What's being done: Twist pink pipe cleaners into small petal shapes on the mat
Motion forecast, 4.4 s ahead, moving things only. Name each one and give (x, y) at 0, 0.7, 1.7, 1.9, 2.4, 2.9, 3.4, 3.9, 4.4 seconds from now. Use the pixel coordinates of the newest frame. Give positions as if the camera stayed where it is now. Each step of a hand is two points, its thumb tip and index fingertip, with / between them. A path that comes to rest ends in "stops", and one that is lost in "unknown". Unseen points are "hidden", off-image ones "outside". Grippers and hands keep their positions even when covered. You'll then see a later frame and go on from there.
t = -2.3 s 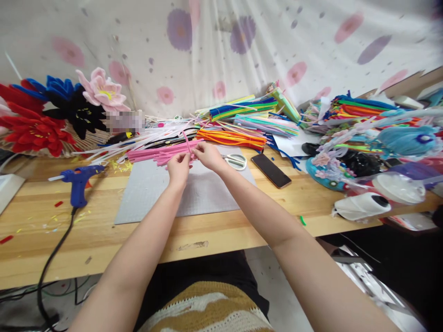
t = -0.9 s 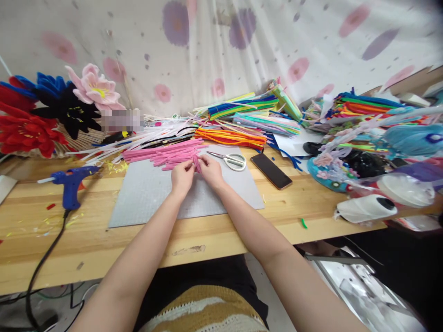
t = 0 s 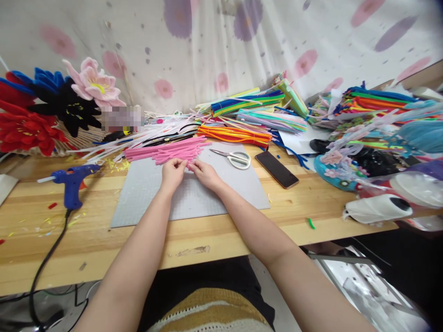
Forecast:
left hand: (186, 161)/(187, 165) (192, 159)/(188, 163) (189, 154)/(187, 161) (195, 157)/(192, 160) (191, 158)/(188, 158) (192, 160)/(189, 158) (191, 161)/(190, 159) (191, 157)/(189, 157) (200, 160)/(201, 163)
right hand: (188, 165)/(189, 172) (188, 165)/(193, 170) (185, 166)/(189, 173) (190, 166)/(194, 172) (190, 171)/(193, 173) (192, 170)/(192, 176) (193, 175)/(193, 171) (189, 172)/(190, 178) (194, 167)/(196, 174)

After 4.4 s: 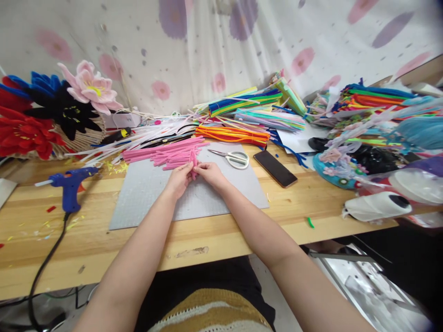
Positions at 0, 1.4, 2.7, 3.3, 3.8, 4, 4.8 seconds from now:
left hand: (198, 161)/(199, 164) (205, 169)/(204, 173) (197, 166)/(199, 166) (200, 168)/(200, 170) (196, 163)/(196, 165) (197, 165)/(195, 167) (198, 166)/(194, 166)
right hand: (192, 168)/(194, 175) (195, 158)/(196, 164) (195, 161)/(197, 163) (194, 161)/(199, 164) (194, 166)/(199, 169) (193, 167)/(196, 169) (193, 171)/(196, 168)

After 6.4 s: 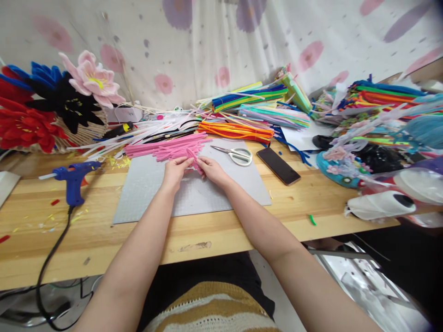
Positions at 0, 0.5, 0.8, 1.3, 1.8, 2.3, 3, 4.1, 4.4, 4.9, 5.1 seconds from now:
pink pipe cleaner petal: (195, 161) (194, 165) (194, 164) (196, 162) (203, 153) (203, 152) (203, 158) (204, 154) (206, 154) (205, 155) (204, 157)
left hand: (196, 159)/(193, 159) (197, 162)/(195, 162) (200, 162)/(197, 164) (200, 158)/(197, 160) (202, 164)/(191, 157) (200, 154)/(202, 159) (203, 160)/(202, 164) (205, 164)/(206, 166) (207, 166)/(207, 169) (207, 165)/(204, 168) (204, 163)/(202, 168)
right hand: (193, 158)/(195, 165) (194, 166)/(193, 170) (193, 168)/(195, 175) (191, 167)/(193, 170) (198, 160)/(201, 163) (197, 156)/(197, 155) (202, 153)/(199, 153) (203, 160)/(204, 163) (204, 161)/(205, 164) (198, 160)/(204, 165) (199, 161)/(205, 165)

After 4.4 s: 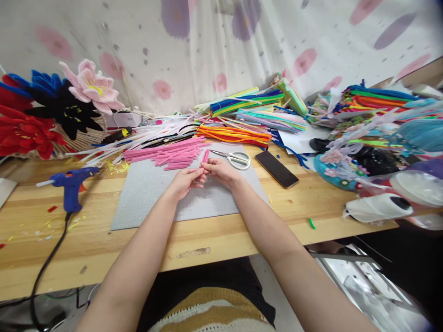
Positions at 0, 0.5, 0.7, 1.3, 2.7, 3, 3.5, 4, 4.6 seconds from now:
pink pipe cleaner petal: (205, 159) (204, 159) (203, 162) (203, 158) (195, 167) (194, 168) (186, 164) (185, 163) (195, 166)
left hand: (206, 170)/(206, 173) (205, 169)/(203, 173) (203, 167)/(200, 172) (201, 166)/(202, 165) (201, 177)/(198, 176) (201, 179)/(199, 178) (192, 171)/(190, 170) (190, 168)/(187, 165) (198, 175)/(188, 164)
right hand: (202, 165)/(204, 169) (197, 165)/(203, 169) (198, 165)/(204, 170) (199, 160)/(202, 162) (192, 161)/(197, 170) (190, 164)/(195, 171) (191, 168)/(192, 173) (188, 171)/(191, 173) (190, 163)/(195, 167)

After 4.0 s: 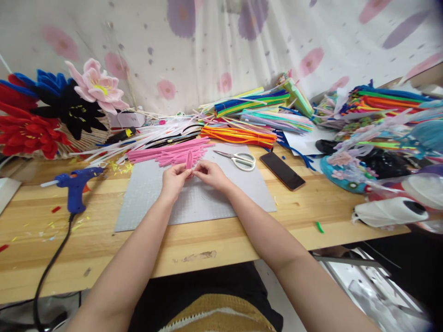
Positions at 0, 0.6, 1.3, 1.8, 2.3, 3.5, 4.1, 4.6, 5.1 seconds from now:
pink pipe cleaner petal: (190, 163) (200, 167) (201, 168) (200, 166) (203, 166) (201, 168) (206, 159) (203, 161) (202, 165)
left hand: (195, 169)/(192, 165) (203, 176)/(193, 165) (199, 174)/(198, 166) (199, 177)/(198, 170) (203, 177)/(195, 166) (199, 175)/(191, 169) (194, 165)/(191, 162) (199, 167)/(199, 165) (205, 175)/(203, 178)
right hand: (192, 172)/(195, 174) (195, 164)/(200, 168) (195, 168)/(198, 171) (193, 170)/(195, 172) (196, 169)/(200, 171) (196, 170)/(200, 172) (200, 159)/(206, 163) (196, 163)/(200, 163) (198, 170)/(200, 170)

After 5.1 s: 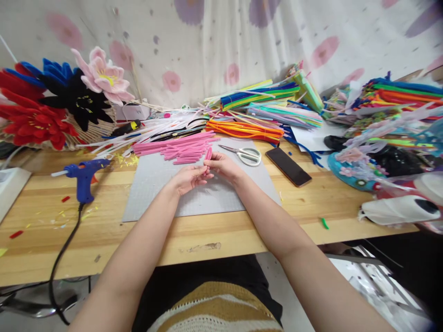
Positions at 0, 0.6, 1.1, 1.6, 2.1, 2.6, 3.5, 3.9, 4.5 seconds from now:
pink pipe cleaner petal: (208, 159) (207, 156) (208, 159) (210, 159) (209, 159) (208, 159) (200, 167) (204, 168) (205, 166)
left hand: (210, 169)/(209, 171) (206, 164)/(203, 164) (209, 167)/(207, 168) (208, 165)/(210, 166) (213, 164)/(210, 171) (209, 168)/(204, 165) (202, 162)/(198, 170) (205, 169)/(203, 173) (205, 166)/(199, 170)
right hand: (204, 163)/(206, 163) (200, 158)/(206, 160) (202, 161)/(206, 161) (205, 158)/(209, 161) (203, 158)/(207, 161) (201, 160)/(204, 164) (201, 166)/(205, 171) (207, 168)/(211, 172) (211, 164)/(210, 173)

